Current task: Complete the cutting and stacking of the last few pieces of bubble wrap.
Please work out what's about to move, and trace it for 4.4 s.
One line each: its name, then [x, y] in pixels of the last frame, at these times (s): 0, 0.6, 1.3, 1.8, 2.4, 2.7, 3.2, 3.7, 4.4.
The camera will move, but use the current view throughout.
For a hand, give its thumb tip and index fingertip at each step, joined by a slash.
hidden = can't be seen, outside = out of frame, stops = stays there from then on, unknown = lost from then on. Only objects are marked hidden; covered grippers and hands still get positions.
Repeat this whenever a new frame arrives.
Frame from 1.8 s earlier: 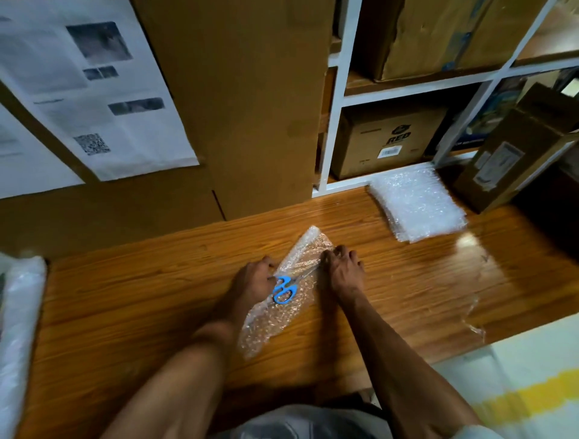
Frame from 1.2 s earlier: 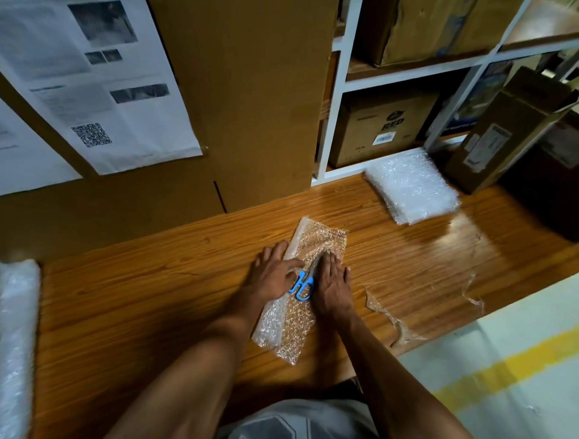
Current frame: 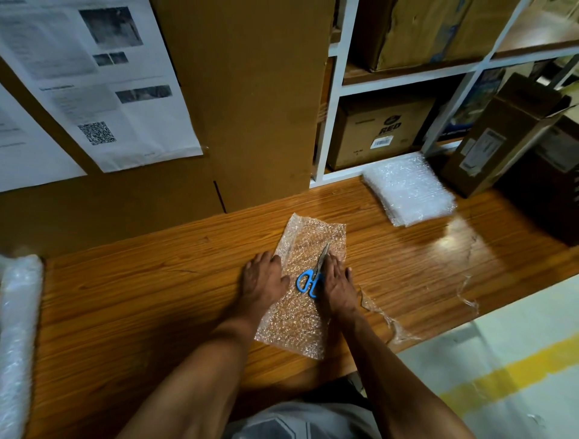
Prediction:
blue-handled scissors: [314, 275] [317, 277] [317, 277] [317, 277] [317, 273] [317, 273] [318, 277] [302, 287] [299, 292]
clear bubble wrap sheet: [299, 286] [290, 286] [294, 288] [294, 284] [295, 277] [288, 279] [288, 271] [278, 267] [276, 265]
left hand: [290, 275]/[278, 265] [244, 261]/[239, 259] [284, 252]/[277, 224] [291, 234]/[277, 218] [293, 242]/[279, 222] [283, 266]/[268, 244] [275, 282]/[272, 256] [284, 280]/[277, 258] [288, 293]/[291, 278]
right hand: [315, 288]/[331, 254] [329, 288]/[333, 248] [317, 268]/[328, 237] [316, 243]/[324, 226] [323, 239]/[334, 225] [327, 251]/[336, 235] [344, 265]/[355, 261] [334, 286]/[333, 259] [320, 296]/[320, 280]

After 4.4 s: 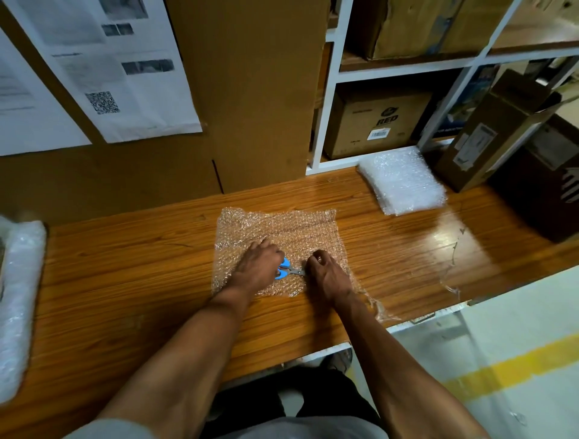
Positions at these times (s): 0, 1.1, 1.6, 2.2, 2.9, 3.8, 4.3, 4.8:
blue-handled scissors: [288, 270] [277, 315] [278, 324] [288, 322] [291, 308] [292, 294] [292, 290] [294, 278]
clear bubble wrap sheet: [267, 243] [262, 255] [262, 253] stops
left hand: [277, 270]/[281, 257] [289, 320]/[284, 324] [290, 322]/[284, 333] [300, 327]/[295, 334] [300, 311]/[298, 320] [301, 299]/[297, 306] [302, 291]/[298, 302] [302, 279]/[299, 287]
right hand: [308, 274]/[309, 260] [294, 278]/[297, 278] [295, 286]/[296, 283] [293, 290]/[303, 259] [294, 289]/[306, 257] [294, 294]/[297, 254] [298, 277]/[302, 248] [303, 263]/[306, 244]

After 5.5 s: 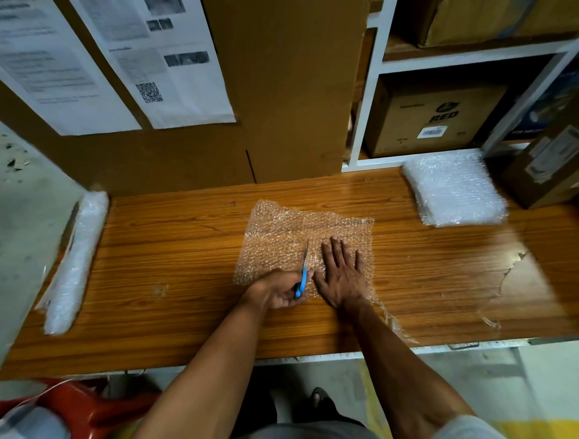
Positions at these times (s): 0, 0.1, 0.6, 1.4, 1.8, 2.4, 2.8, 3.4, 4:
blue-handled scissors: [304, 273] [305, 272] [303, 272] [303, 264] [305, 264] [308, 257] [313, 252] [312, 239] [281, 249]
left hand: [314, 274]/[309, 284] [314, 271]/[311, 281] [312, 278]/[309, 282] [311, 267]/[307, 274] [312, 262]/[308, 276] [315, 259]/[312, 267] [320, 248]/[316, 260] [319, 237]/[312, 247] [269, 251]/[266, 248]
right hand: [314, 266]/[328, 241] [312, 268]/[328, 242] [311, 271]/[328, 243] [312, 272]/[330, 245] [325, 259]/[333, 237] stops

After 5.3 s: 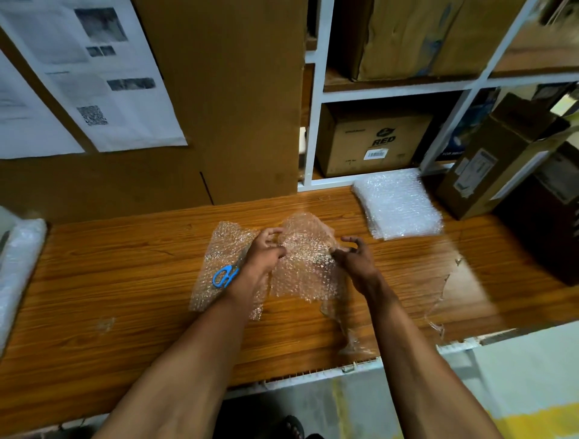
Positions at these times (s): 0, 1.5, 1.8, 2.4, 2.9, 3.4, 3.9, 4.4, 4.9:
clear bubble wrap sheet: [306, 258] [348, 209] [382, 208] [404, 190] [401, 201] stops
left hand: [288, 253]/[285, 231] [334, 183]/[327, 185] [369, 199]/[351, 190] [396, 176]/[385, 165] [406, 172]/[399, 160] [406, 166]/[401, 159] [402, 175]/[402, 169] [385, 177]/[382, 167] [374, 191]/[373, 182]
right hand: [333, 254]/[342, 242] [373, 189]/[378, 193] [406, 185]/[410, 187] [432, 174]/[428, 178] [430, 202]/[429, 209] [431, 197]/[440, 209] [410, 193]/[409, 186] [425, 186]/[424, 175] [425, 190]/[420, 178]

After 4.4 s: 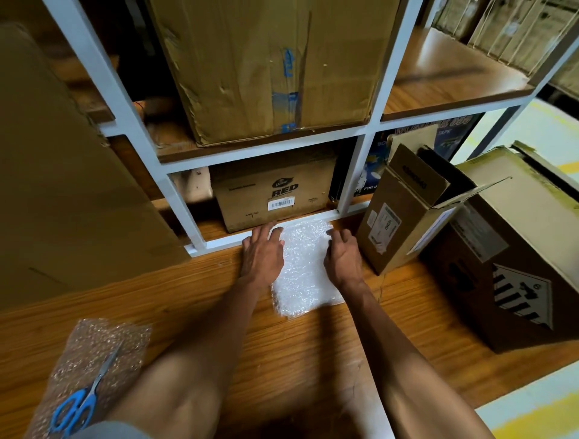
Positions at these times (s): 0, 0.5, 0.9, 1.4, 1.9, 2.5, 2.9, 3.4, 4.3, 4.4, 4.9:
blue-handled scissors: [87, 398] [87, 398] [87, 398] [96, 399] [112, 405] [159, 391] stops
clear bubble wrap sheet: [90, 378] [90, 378] [90, 378] [111, 384] [114, 377] [94, 350] [109, 341] [150, 317] [181, 316] [182, 318] [192, 312]
left hand: [282, 241]/[280, 226] [261, 269]/[264, 254] [191, 300]/[196, 294] [68, 379]/[62, 360] [70, 361]/[70, 361] [55, 341]/[69, 319] [60, 337]/[66, 313] [111, 342]/[107, 306] [161, 337]/[162, 317] [167, 333]/[167, 310] [166, 306]/[164, 304]
right hand: [331, 247]/[331, 231] [323, 262]/[318, 244] [233, 309]/[229, 299] [84, 410]/[89, 372] [92, 412]/[105, 385] [112, 336]/[146, 323] [118, 339]/[132, 324] [152, 311]/[152, 295] [170, 325]/[173, 294] [169, 318]/[168, 294] [193, 301]/[190, 295]

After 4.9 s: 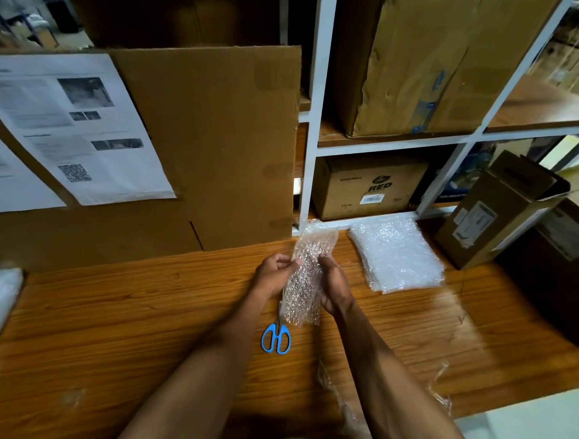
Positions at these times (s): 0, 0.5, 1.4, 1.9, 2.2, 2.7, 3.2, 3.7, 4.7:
clear bubble wrap sheet: [307, 274] [337, 263] [349, 266] [350, 271] [350, 267] [345, 268] [349, 258] [391, 250] [400, 245]
left hand: [300, 261]/[294, 261] [325, 238]/[325, 247] [324, 230]/[319, 237] [325, 233]/[323, 242] [337, 239]/[321, 240] [328, 235]/[321, 235] [332, 233]/[333, 237] [370, 239]/[361, 234] [388, 240]/[374, 227]
right hand: [318, 261]/[310, 258] [346, 260]/[343, 248] [355, 278]/[351, 267] [349, 275]/[352, 282] [353, 268]/[358, 270] [346, 262]/[349, 269] [351, 243]/[352, 247] [390, 250]/[394, 249] [397, 239]/[393, 230]

